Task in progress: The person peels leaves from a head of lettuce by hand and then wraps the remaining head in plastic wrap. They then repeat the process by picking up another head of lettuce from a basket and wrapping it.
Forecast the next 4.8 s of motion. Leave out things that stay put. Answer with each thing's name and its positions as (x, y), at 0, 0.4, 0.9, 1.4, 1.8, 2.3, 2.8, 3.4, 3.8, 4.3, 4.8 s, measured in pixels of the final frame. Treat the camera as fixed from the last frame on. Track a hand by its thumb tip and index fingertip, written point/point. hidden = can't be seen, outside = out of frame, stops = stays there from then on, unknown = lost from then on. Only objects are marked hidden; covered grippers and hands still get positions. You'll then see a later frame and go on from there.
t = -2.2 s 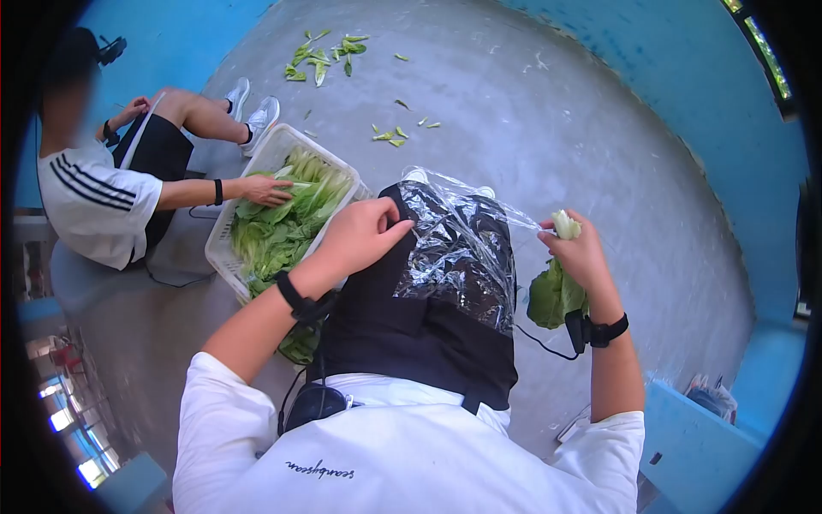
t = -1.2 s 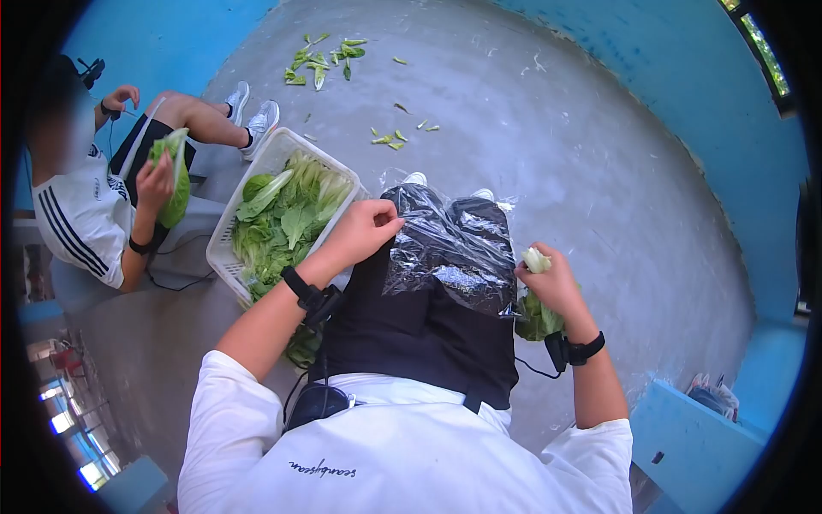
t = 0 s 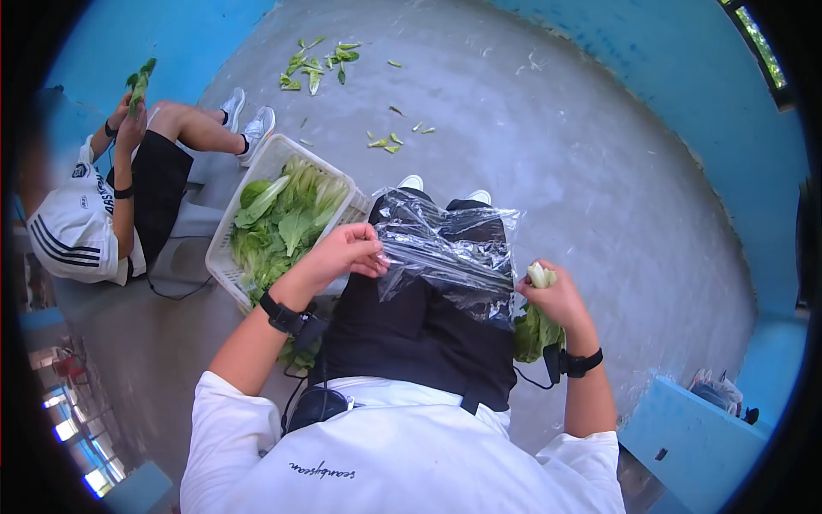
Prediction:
bunch of green lettuce with white stems: (537, 315) (537, 330) (524, 346) (524, 350) (528, 352) (568, 332) (572, 337) (535, 332) (545, 350) (560, 354) (543, 353)
sheet of clear plastic wrap: (447, 254) (436, 261) (434, 262) (435, 263) (433, 278) (420, 282) (418, 286) (425, 297) (427, 296) (434, 272) (424, 273)
left hand: (380, 242)/(377, 247) (371, 252)/(367, 260) (374, 293)/(366, 255) (371, 300)/(369, 252) (360, 311)/(367, 263) (321, 270)/(319, 225) (409, 235)/(417, 189) (402, 278)/(411, 227) (444, 265)/(449, 209) (430, 238)/(420, 233) (421, 249)/(435, 223)
right hand: (520, 286)/(527, 284) (516, 305)/(523, 298) (498, 321)/(506, 310) (496, 322)/(506, 308) (502, 335)/(510, 317) (550, 301)/(562, 295) (552, 316)/(560, 300) (508, 338)/(518, 319) (521, 331)/(531, 314) (544, 334)/(555, 322) (516, 331)/(527, 321)

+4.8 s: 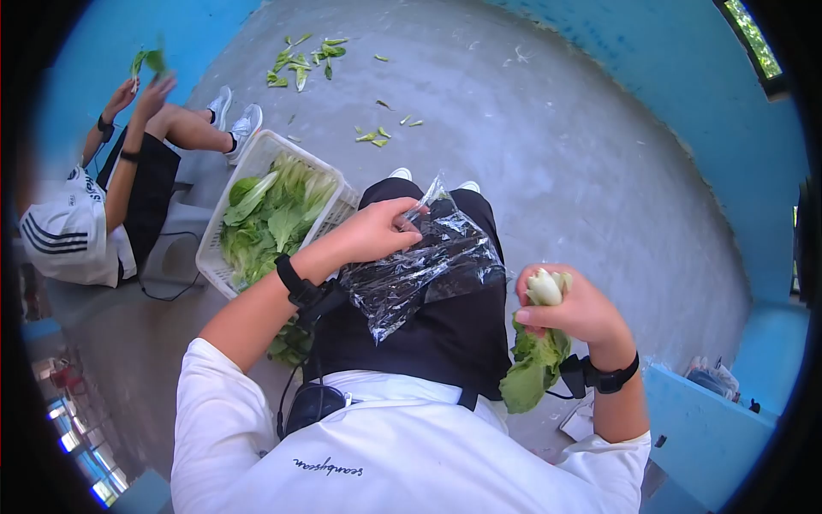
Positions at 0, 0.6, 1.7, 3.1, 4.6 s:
bunch of green lettuce with white stems: (541, 338) (451, 290) (462, 315) (452, 306) (453, 293)
sheet of clear plastic wrap: (417, 263) (394, 295) (419, 325) (418, 319) (477, 251)
left hand: (414, 240)/(427, 213) (424, 286)/(445, 258) (469, 314)/(481, 231) (463, 296)/(469, 261) (449, 276)/(449, 247)
right hand: (513, 317)/(523, 306) (410, 256)/(416, 250) (420, 283)/(437, 263) (456, 266)/(440, 228) (505, 287)/(495, 274)

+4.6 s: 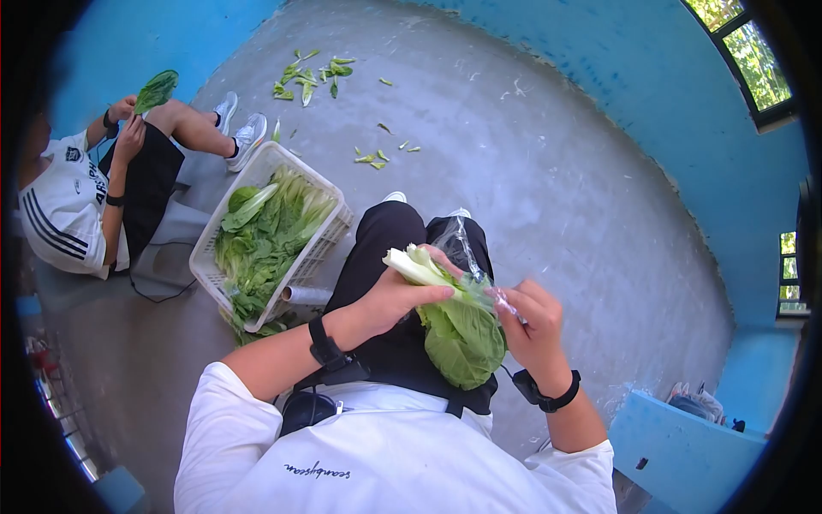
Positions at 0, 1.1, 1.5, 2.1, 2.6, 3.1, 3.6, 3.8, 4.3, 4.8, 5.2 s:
bunch of green lettuce with white stems: (451, 308) (447, 315) (445, 315) (446, 312) (452, 304) (486, 303) (482, 303) (477, 303) (471, 305) (492, 310) (488, 310)
sheet of clear plastic wrap: (473, 272) (461, 298) (450, 305) (445, 304) (448, 293) (498, 294) (492, 297) (486, 306) (481, 301) (463, 291) (451, 292)
left hand: (448, 293)/(449, 267) (453, 309)/(451, 279) (451, 310)/(448, 277) (438, 312)/(456, 256) (454, 298)/(450, 248) (457, 305)/(461, 272) (457, 294)/(456, 283) (445, 283)/(448, 271) (457, 291)/(457, 277) (443, 310)/(450, 292) (435, 271)/(442, 270)
right hand: (499, 305)/(491, 292) (457, 302)/(477, 275) (441, 329)/(439, 256) (435, 314)/(436, 263) (443, 306)/(442, 263) (477, 294)/(477, 256) (471, 307)/(474, 269) (461, 309)/(466, 265) (456, 307)/(457, 269) (486, 314)/(496, 300) (477, 315)/(481, 298)

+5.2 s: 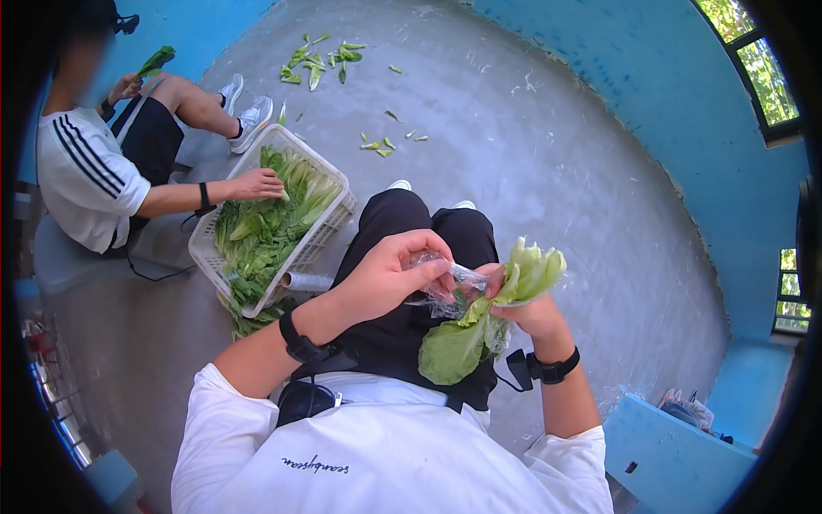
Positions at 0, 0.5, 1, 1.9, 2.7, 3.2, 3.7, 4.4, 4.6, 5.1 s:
bunch of green lettuce with white stems: (496, 308) (491, 299) (483, 298) (476, 310) (450, 320) (448, 314) (454, 287) (445, 287) (431, 284) (447, 297)
sheet of clear plastic wrap: (460, 288) (452, 267) (447, 265) (439, 284) (459, 307) (468, 288) (470, 275) (459, 266) (439, 253) (471, 277)
left hand: (446, 266)/(453, 265) (429, 252)/(427, 236) (424, 248)/(424, 222) (405, 239)/(409, 244) (460, 285)/(453, 289) (440, 292)/(454, 273) (468, 304)/(455, 228) (460, 307)/(456, 232) (451, 297)/(451, 235) (464, 322)/(468, 254)
right hand: (485, 313)/(490, 295) (481, 289)/(477, 269) (472, 289)/(471, 272) (466, 315)/(457, 285) (437, 298)/(424, 273) (429, 297)/(419, 253) (436, 281)/(432, 258) (439, 282)/(447, 253) (472, 270)/(474, 245) (495, 271)/(501, 280)

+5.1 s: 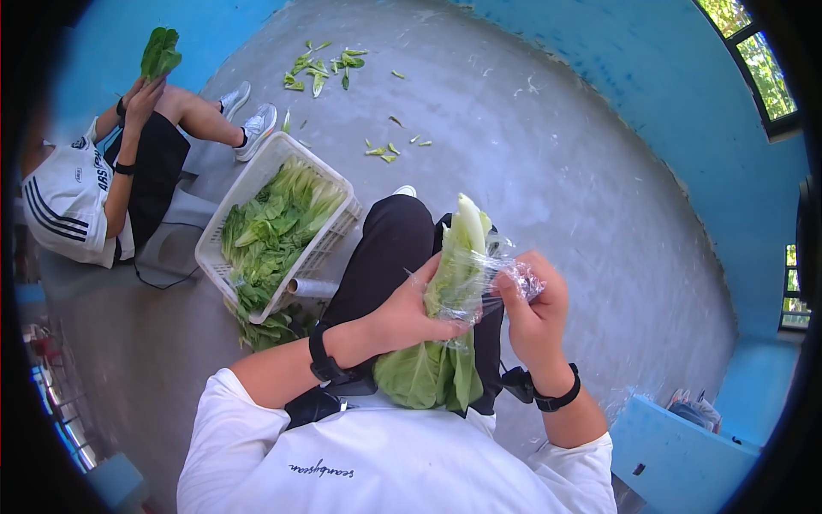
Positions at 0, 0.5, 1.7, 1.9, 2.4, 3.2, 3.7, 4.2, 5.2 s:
bunch of green lettuce with white stems: (450, 303) (454, 316) (452, 304) (453, 299) (460, 308) (458, 296) (473, 304) (486, 297) (480, 324)
sheet of clear plastic wrap: (473, 283) (468, 298) (463, 289) (460, 282) (471, 295) (469, 279) (482, 291) (492, 288) (485, 319)
left hand: (466, 327)/(471, 260) (468, 351)/(485, 302) (466, 334)/(482, 271) (467, 318)/(475, 254) (465, 332)/(484, 269) (472, 316)/(462, 239) (486, 339)/(461, 242) (486, 346)/(491, 288) (472, 377)/(495, 339)
right hand: (496, 277)/(502, 286) (486, 276)/(482, 261) (491, 270)/(486, 253) (483, 289)/(478, 255) (518, 255)/(511, 231) (463, 302)/(489, 231) (478, 271)/(477, 239) (506, 259)/(504, 239) (537, 358)/(468, 254)

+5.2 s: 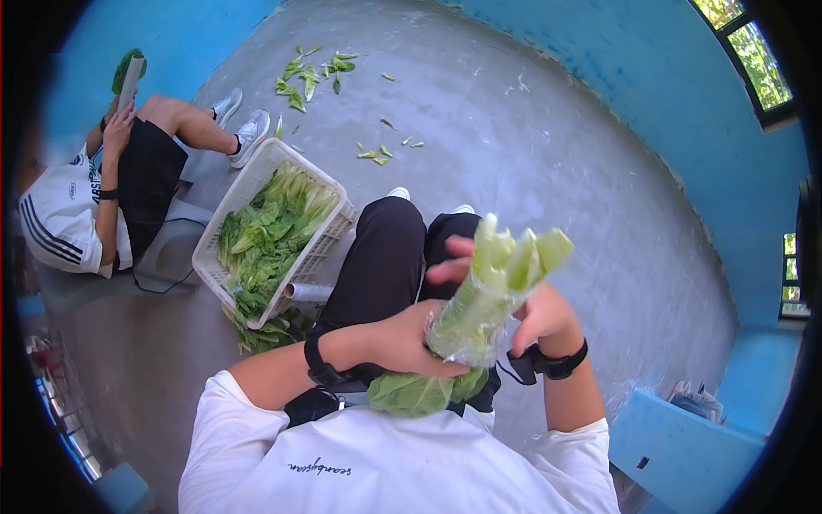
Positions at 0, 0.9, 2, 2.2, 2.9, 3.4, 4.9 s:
bunch of green lettuce with white stems: (470, 324) (441, 284) (476, 328) (479, 314) (496, 293) (444, 280) (417, 306)
sheet of clear plastic wrap: (475, 319) (444, 271) (481, 319) (492, 296) (510, 278) (454, 263) (418, 293)
left hand: (463, 376)/(485, 338) (448, 341)/(460, 278) (459, 378)/(481, 343) (464, 343)/(476, 313) (457, 348)/(465, 275) (459, 302)/(448, 222) (422, 314)/(451, 293)
right hand: (523, 357)/(453, 255) (458, 346)/(460, 331) (461, 367)/(452, 323) (459, 315)/(463, 293) (479, 278)/(489, 248) (414, 287)/(432, 245) (469, 265)/(475, 258)

